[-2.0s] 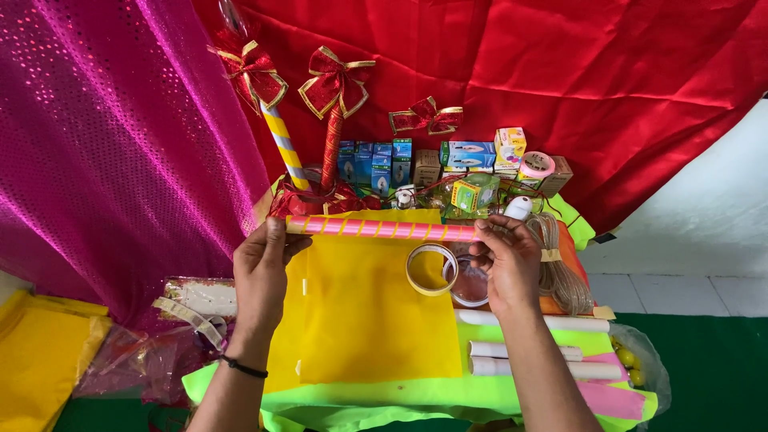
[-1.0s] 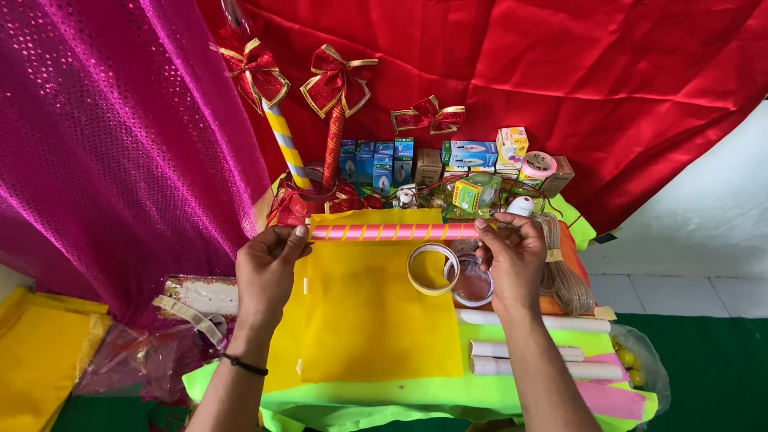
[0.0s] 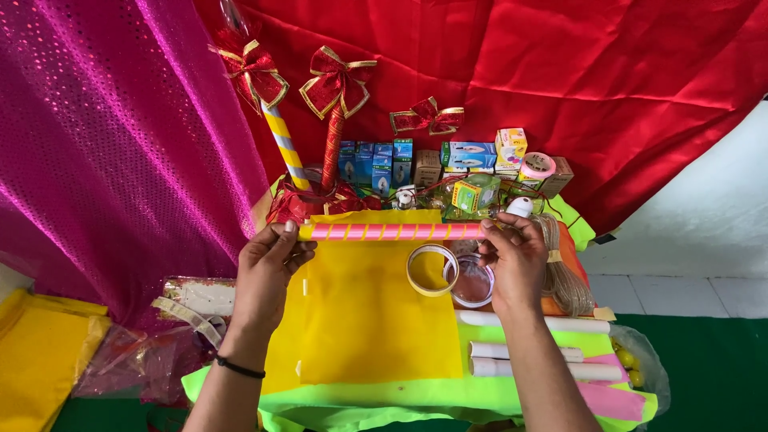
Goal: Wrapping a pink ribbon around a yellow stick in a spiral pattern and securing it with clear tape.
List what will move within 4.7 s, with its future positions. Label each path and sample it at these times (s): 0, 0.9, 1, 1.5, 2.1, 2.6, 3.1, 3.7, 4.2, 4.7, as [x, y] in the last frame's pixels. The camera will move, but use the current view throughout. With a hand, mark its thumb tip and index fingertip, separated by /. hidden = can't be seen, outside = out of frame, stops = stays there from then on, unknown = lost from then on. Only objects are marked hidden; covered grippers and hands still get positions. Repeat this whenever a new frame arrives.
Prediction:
yellow stick wrapped in pink ribbon: [396, 232] [363, 226] [341, 230] [271, 269] [289, 274] [302, 269] [310, 268] [306, 252] [256, 233] [207, 240]
thin red string: [434, 187] [434, 187] [434, 187] [434, 187] [434, 187] [427, 179] [411, 148] [452, 78] [531, 87] [538, 175]
left hand: [289, 227]/[303, 232] [301, 230]/[303, 216] [295, 224]/[306, 210] [225, 226]/[252, 219] [258, 216]/[285, 214] [271, 212]/[298, 212] [279, 208]/[307, 208] [309, 192]/[312, 187] [248, 180]/[261, 155] [189, 188]/[204, 157]
right hand: [483, 221]/[498, 218] [449, 238]/[457, 235] [429, 247]/[435, 243] [443, 237]/[454, 228] [454, 197]/[459, 189] [429, 204]/[428, 192] [427, 145]/[425, 142] [486, 57]/[491, 49] [602, 78]/[606, 74] [573, 168]/[567, 158]

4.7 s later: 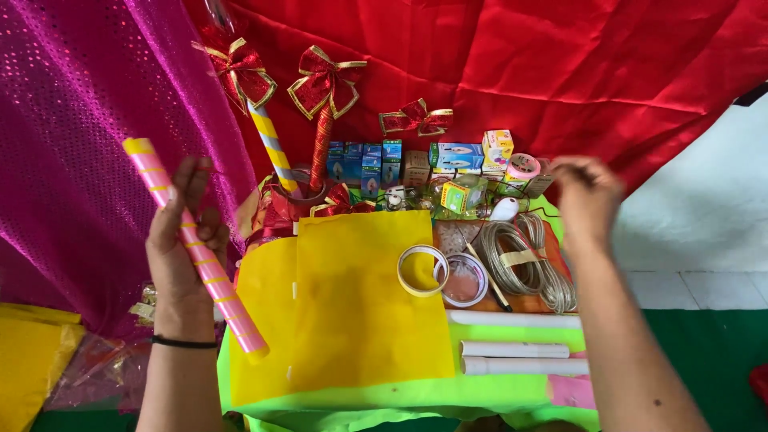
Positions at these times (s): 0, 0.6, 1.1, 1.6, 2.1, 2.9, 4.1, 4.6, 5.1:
yellow stick wrapped in pink ribbon: [196, 246] [343, 309] [340, 296] [347, 291] [343, 291] [338, 294] [344, 294] [353, 313] [363, 331]
thin red string: [528, 178] [389, 288] [382, 303] [379, 319] [379, 315] [372, 318] [373, 325] [399, 299] [407, 290]
small piece of tape: hidden hidden [389, 246] [379, 262] [381, 251] [390, 240] [399, 236] [441, 218] [430, 223]
left hand: [177, 193]/[191, 160] [383, 277]/[395, 262] [367, 240]/[374, 236] [374, 249]/[373, 249] [369, 251]/[366, 240] [365, 247]/[361, 236] [372, 255]/[362, 235] [349, 245]/[384, 251] [376, 257]/[394, 243]
right hand: [558, 170]/[553, 161] [403, 225]/[395, 215] [390, 258]/[390, 232] [379, 281]/[380, 256] [384, 269]/[381, 260] [376, 273]/[392, 238] [376, 275]/[403, 231] [423, 244]/[448, 215] [410, 248]/[436, 219]

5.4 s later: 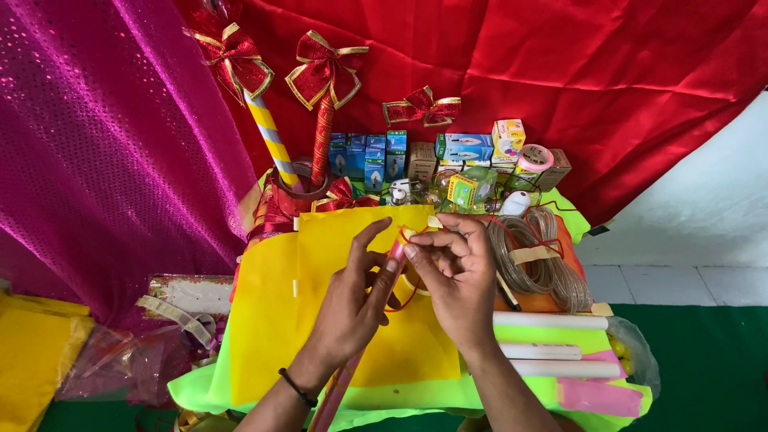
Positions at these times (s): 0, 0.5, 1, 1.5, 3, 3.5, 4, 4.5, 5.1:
small piece of tape: [434, 222] [436, 224] [433, 223] [432, 225] [420, 224] [418, 225] [418, 224] [419, 225] [430, 221]
left hand: [398, 263]/[391, 222] [403, 268]/[408, 245] [397, 264]/[402, 239] [393, 262]/[399, 238] [376, 255]/[381, 243] [377, 254]/[380, 243] [367, 254]/[373, 246] [370, 254]/[376, 246] [378, 257]/[386, 249]
right hand: [411, 251]/[436, 222] [414, 251]/[437, 221] [412, 251]/[434, 222] [410, 254]/[434, 223] [396, 270]/[427, 221] [396, 271]/[422, 221] [394, 273]/[423, 220] [394, 273]/[423, 221] [399, 263]/[438, 215]

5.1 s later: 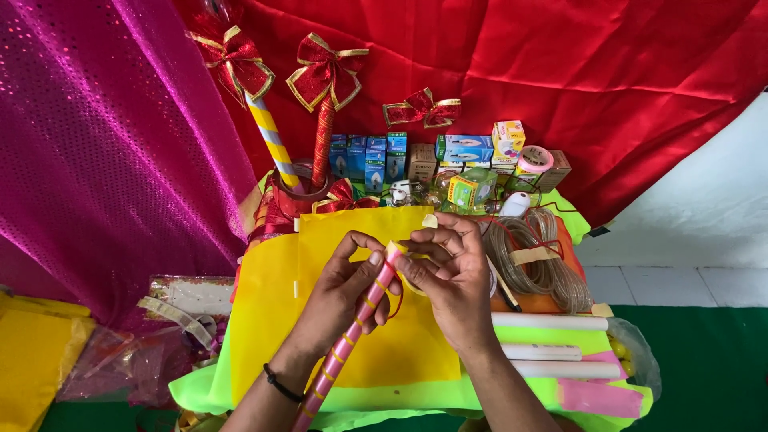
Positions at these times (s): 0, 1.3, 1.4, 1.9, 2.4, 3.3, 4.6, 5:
yellow stick wrapped in pink ribbon: [349, 340] [352, 320] [350, 318] [328, 326] [329, 330] [323, 330] stops
small piece of tape: [430, 221] [443, 217] [442, 220] [420, 246] [418, 247] [407, 265] hidden hidden
left hand: [378, 257]/[386, 249] [395, 278]/[382, 261] [398, 282]/[379, 257] [403, 284]/[389, 271] [407, 288]/[388, 278] [405, 290]/[386, 283] stops
right hand: [399, 263]/[438, 215] [438, 245]/[450, 216] [443, 243]/[450, 220] [428, 253]/[431, 244] [426, 254]/[422, 242] [410, 267]/[407, 260] [408, 269]/[404, 266] [409, 270]/[405, 266]

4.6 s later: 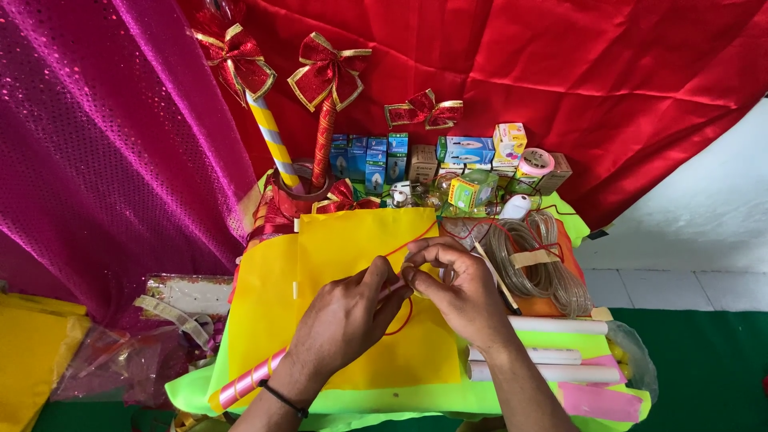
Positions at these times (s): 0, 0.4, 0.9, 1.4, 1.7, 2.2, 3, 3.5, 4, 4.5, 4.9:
left hand: [405, 293]/[383, 287] [405, 294]/[384, 288] [407, 296]/[386, 286] [407, 294]/[384, 288] [407, 295]/[386, 287] [404, 292]/[383, 286] [406, 293]/[393, 277] [406, 290]/[395, 281] [406, 290]/[387, 286] [412, 302]/[402, 286] [414, 299]/[393, 295]
right hand: [408, 272]/[404, 269] [409, 273]/[405, 269] [410, 275]/[406, 272] [410, 276]/[406, 270] [410, 276]/[406, 267] [406, 273]/[406, 266] [410, 272]/[418, 258] [408, 273]/[417, 258] [411, 268]/[418, 253] stops

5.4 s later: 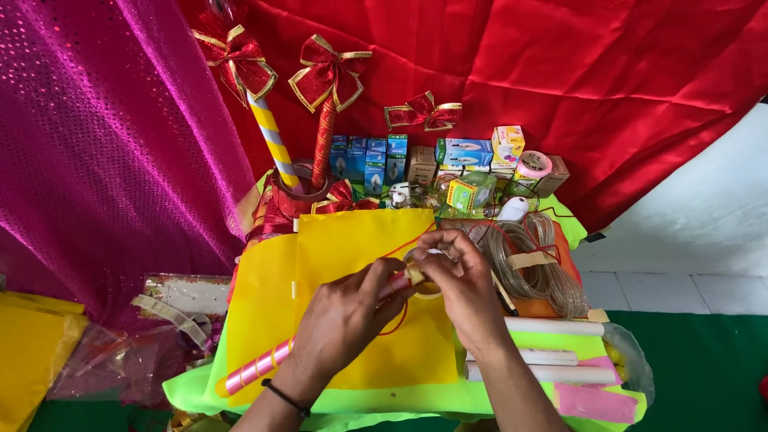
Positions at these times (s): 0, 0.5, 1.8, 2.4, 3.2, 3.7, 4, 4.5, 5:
yellow stick wrapped in pink ribbon: [322, 329] [316, 331] [342, 320] [339, 339] [345, 336] [350, 336] [358, 332] [360, 330] [360, 326]
small piece of tape: [415, 275] hidden [391, 250] [379, 243] [377, 243] hidden hidden hidden hidden
left hand: [408, 291]/[393, 275] [400, 289]/[398, 274] [389, 274]/[383, 248] [370, 255]/[382, 257] [368, 255]/[387, 261] [370, 259]/[380, 255] [382, 263]/[384, 260] [377, 261]/[382, 261] [375, 262]/[378, 260]
right hand: [421, 257]/[422, 245] [406, 267]/[416, 246] [404, 263]/[394, 252] [390, 272]/[389, 267] [389, 269]/[387, 272] [391, 268]/[390, 270] [399, 264]/[396, 267] stops

